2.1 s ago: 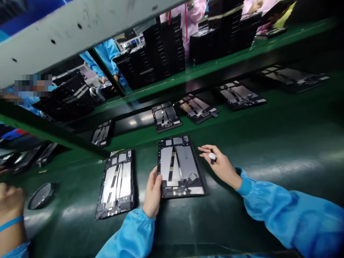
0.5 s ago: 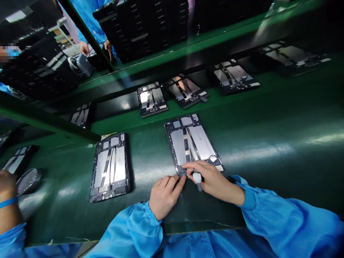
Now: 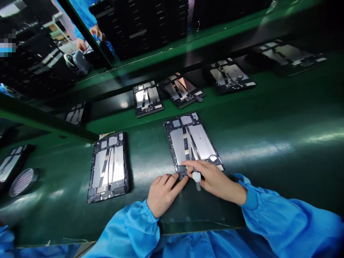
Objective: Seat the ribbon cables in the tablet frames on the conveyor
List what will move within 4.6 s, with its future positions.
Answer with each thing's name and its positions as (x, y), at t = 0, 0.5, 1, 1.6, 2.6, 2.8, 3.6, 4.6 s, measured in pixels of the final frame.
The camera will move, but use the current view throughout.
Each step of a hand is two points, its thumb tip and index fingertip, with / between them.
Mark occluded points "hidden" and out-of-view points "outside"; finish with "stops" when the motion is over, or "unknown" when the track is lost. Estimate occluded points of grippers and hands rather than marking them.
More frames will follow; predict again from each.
black tweezers with white tag: (197, 178) (212, 179) (222, 176) (223, 175) (201, 155) (198, 155) (197, 155) (208, 158)
left hand: (178, 184)/(186, 176) (179, 184)/(186, 176) (178, 185)/(186, 177) (182, 191)/(190, 184) (180, 184)/(183, 179) (180, 183)/(183, 179) (179, 184)/(182, 179) (177, 184)/(187, 178)
right hand: (196, 173)/(181, 164) (200, 179)/(193, 177) (207, 174)/(200, 174) (207, 178)/(204, 179) (188, 161)/(195, 161) (186, 161)/(191, 161) (186, 162)/(192, 163) (196, 161)/(200, 165)

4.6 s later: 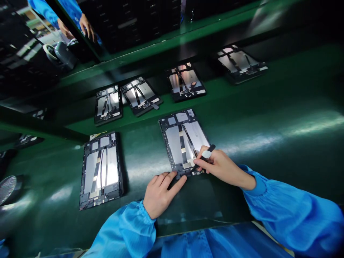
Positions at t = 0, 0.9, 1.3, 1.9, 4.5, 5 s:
open tablet frame with ribbon cables: (186, 142) (194, 140) (194, 138) (142, 91) (48, 112) (48, 112)
open tablet frame with ribbon cables: (140, 96) (140, 96) (140, 96) (140, 96) (147, 141) (197, 147)
black tweezers with white tag: (205, 156) (223, 145) (223, 139) (215, 134) hidden (206, 147)
left hand: (174, 184)/(184, 177) (175, 181)/(181, 174) (166, 159)/(157, 144) (130, 101)/(123, 95) (122, 148)/(121, 145) unknown
right hand: (192, 160)/(197, 164) (208, 143)/(210, 148) (219, 133)/(206, 134) (208, 129)/(196, 129) unknown

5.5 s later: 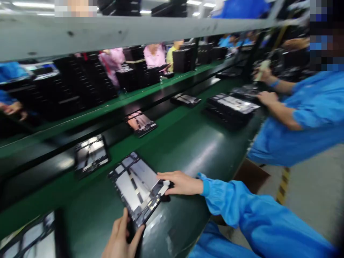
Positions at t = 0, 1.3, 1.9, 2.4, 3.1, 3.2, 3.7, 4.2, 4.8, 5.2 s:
black tweezers with white tag: (167, 183) (154, 213) (153, 219) (154, 219) (159, 212) (160, 209) (161, 210) (167, 203) (174, 209) (149, 189)
left hand: (136, 228)/(127, 209) (143, 224)/(144, 222) (140, 235)/(143, 225) (135, 244)/(143, 225) (139, 243)/(144, 223) (138, 242)/(144, 223) (134, 245)/(142, 228) (151, 252)/(157, 236) (170, 253)/(176, 239) (145, 245)/(147, 233)
right hand: (165, 194)/(156, 179) (144, 216)/(139, 217) (153, 213)/(137, 220) (153, 214)/(136, 217) (150, 218)/(146, 221) (152, 214)/(148, 217) (153, 216)/(147, 219) (157, 217)/(158, 218) (167, 218)/(173, 219) (139, 203)/(149, 197)

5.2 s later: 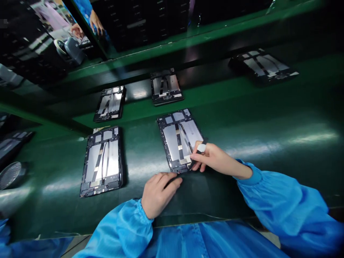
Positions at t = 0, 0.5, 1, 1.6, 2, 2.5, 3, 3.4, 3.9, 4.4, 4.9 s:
open tablet frame with ribbon cables: (183, 140) (182, 140) (182, 140) (183, 139) (182, 140) (182, 139) (183, 140) (183, 101) (164, 87) stops
open tablet frame with ribbon cables: (110, 103) (110, 103) (110, 103) (110, 103) (110, 103) (110, 103) (110, 103) (110, 103) (128, 102) (146, 101) (187, 138)
black tweezers with white tag: (200, 150) (190, 149) (189, 150) (203, 149) (202, 153) (201, 152) (204, 150) (224, 141) (206, 133) (208, 133) (222, 147)
left hand: (178, 186)/(183, 181) (173, 179)/(177, 174) (172, 180)/(177, 174) (171, 181)/(179, 173) (171, 180)/(179, 173) (170, 180)/(180, 171) (170, 179)/(179, 172) (181, 123)/(185, 118) unknown
right hand: (188, 157)/(195, 157) (179, 157)/(185, 157) (180, 158)/(184, 158) (190, 153)/(194, 157) (190, 157)/(194, 161) (190, 156)/(193, 160) (192, 154)/(195, 158) (213, 136)/(205, 136) (198, 130)/(190, 130) (203, 128)/(196, 124) (207, 156)/(208, 137)

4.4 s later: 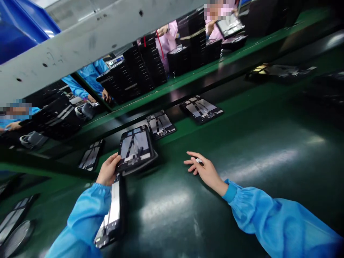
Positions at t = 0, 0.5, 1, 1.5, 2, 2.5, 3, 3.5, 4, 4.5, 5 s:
open tablet frame with ribbon cables: (136, 148) (174, 171) (176, 174) (175, 175) (176, 174) (176, 173) (175, 173) (178, 172) (179, 173) stops
black tweezers with white tag: (198, 161) (213, 173) (225, 187) (191, 205) (189, 207) (188, 209) (203, 205) (209, 203) (201, 215) (222, 212) (218, 216)
left hand: (123, 152)/(121, 153) (167, 199)/(159, 180) (174, 215)/(169, 199) (178, 210)/(179, 209) (179, 211)/(179, 211) (173, 222)/(179, 211) (177, 219)/(181, 209) (175, 219)/(181, 208) (173, 219)/(179, 212) (205, 254)/(215, 246) (206, 254)/(216, 245)
right hand: (191, 157)/(186, 153) (202, 185)/(200, 164) (212, 197)/(211, 179) (183, 202)/(174, 197) (193, 207)/(173, 197) (191, 207)/(174, 195) (193, 205)/(181, 196) (197, 201)/(194, 204) (190, 216)/(182, 214) (210, 221)/(216, 224) (207, 223)/(214, 226)

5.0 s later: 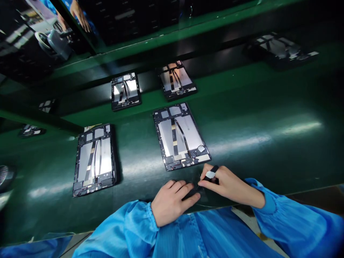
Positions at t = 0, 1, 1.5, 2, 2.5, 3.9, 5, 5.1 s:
open tablet frame with ribbon cables: (180, 136) (180, 136) (178, 136) (178, 136) (178, 136) (179, 136) (183, 108) (176, 84)
black tweezers with white tag: (209, 176) (210, 174) (189, 146) (182, 146) (182, 146) (196, 148) (219, 145) (208, 146)
left hand: (191, 200)/(200, 194) (191, 199)/(200, 194) (168, 181)/(173, 175) (165, 176)/(171, 170) (165, 176)/(170, 170) (164, 174)/(175, 167) (182, 133)/(184, 125) (177, 102)/(174, 100)
right hand: (198, 180)/(203, 182) (197, 180)/(203, 183) (175, 154)/(183, 153) (171, 155)/(177, 154) (172, 154)/(177, 154) (183, 153)/(188, 156) (205, 142)/(200, 141) (196, 143)/(189, 141)

